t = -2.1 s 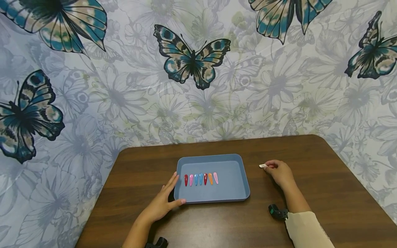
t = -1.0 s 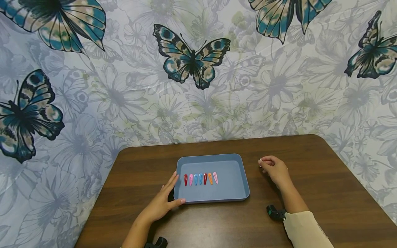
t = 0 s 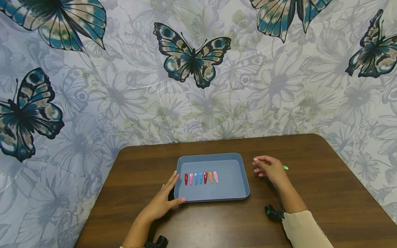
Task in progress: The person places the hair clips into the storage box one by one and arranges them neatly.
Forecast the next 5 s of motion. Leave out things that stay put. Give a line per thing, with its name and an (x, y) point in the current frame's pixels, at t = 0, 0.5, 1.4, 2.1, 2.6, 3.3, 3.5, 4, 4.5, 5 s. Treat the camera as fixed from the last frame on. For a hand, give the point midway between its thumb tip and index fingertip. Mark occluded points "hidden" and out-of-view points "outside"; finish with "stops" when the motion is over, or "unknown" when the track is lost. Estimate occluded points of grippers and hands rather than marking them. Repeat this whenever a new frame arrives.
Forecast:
white snap hair clip: (256, 161) (253, 161) (243, 164) (240, 164) (235, 166) (229, 169) (228, 170) (224, 170) (222, 172) (221, 173)
right hand: (250, 159) (247, 159) (237, 161) (233, 163) (229, 166) (224, 169) (222, 171) (219, 172) (217, 172) (215, 174)

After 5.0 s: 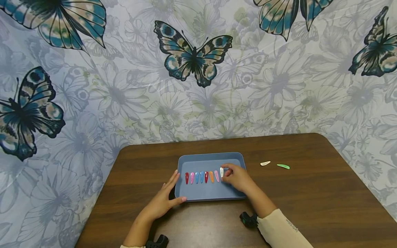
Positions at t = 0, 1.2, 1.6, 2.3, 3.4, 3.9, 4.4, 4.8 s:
right hand: (216, 173) (215, 176) (215, 176) (215, 175) (217, 165) (223, 160) (233, 159) (242, 158)

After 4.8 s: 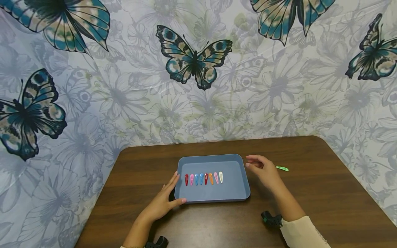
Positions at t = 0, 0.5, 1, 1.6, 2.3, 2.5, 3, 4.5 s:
right hand: (242, 160) (254, 158) (264, 157) (274, 157) (278, 163) (278, 165) (278, 167) (278, 168)

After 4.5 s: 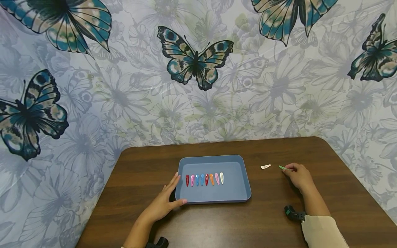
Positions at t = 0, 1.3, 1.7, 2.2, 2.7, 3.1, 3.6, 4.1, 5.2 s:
green snap hair clip: (283, 169) (278, 162) (272, 161) (268, 163) (262, 167) (257, 168) (253, 169) (249, 170) (242, 170)
right hand: (279, 169) (273, 162) (267, 161) (262, 162) (255, 166) (252, 167) (247, 167) (243, 168) (237, 170)

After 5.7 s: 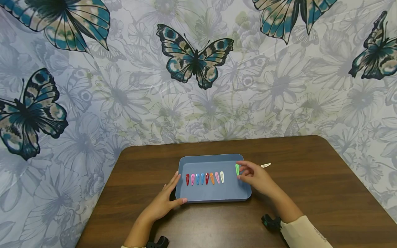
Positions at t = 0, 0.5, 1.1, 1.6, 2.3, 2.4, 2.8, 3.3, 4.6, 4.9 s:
green snap hair clip: (238, 169) (234, 170) (229, 172) (228, 174) stops
right hand: (232, 170) (228, 171) (223, 173) (222, 175) (221, 177) (221, 178) (221, 176) (220, 173) (226, 166) (233, 163)

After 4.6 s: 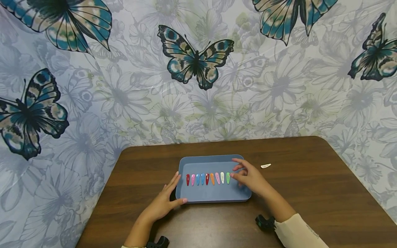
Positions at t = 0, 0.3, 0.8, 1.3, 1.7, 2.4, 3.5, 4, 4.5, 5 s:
right hand: (226, 166) (234, 163) (244, 159) (253, 157) (261, 157) (262, 162) (261, 164) stops

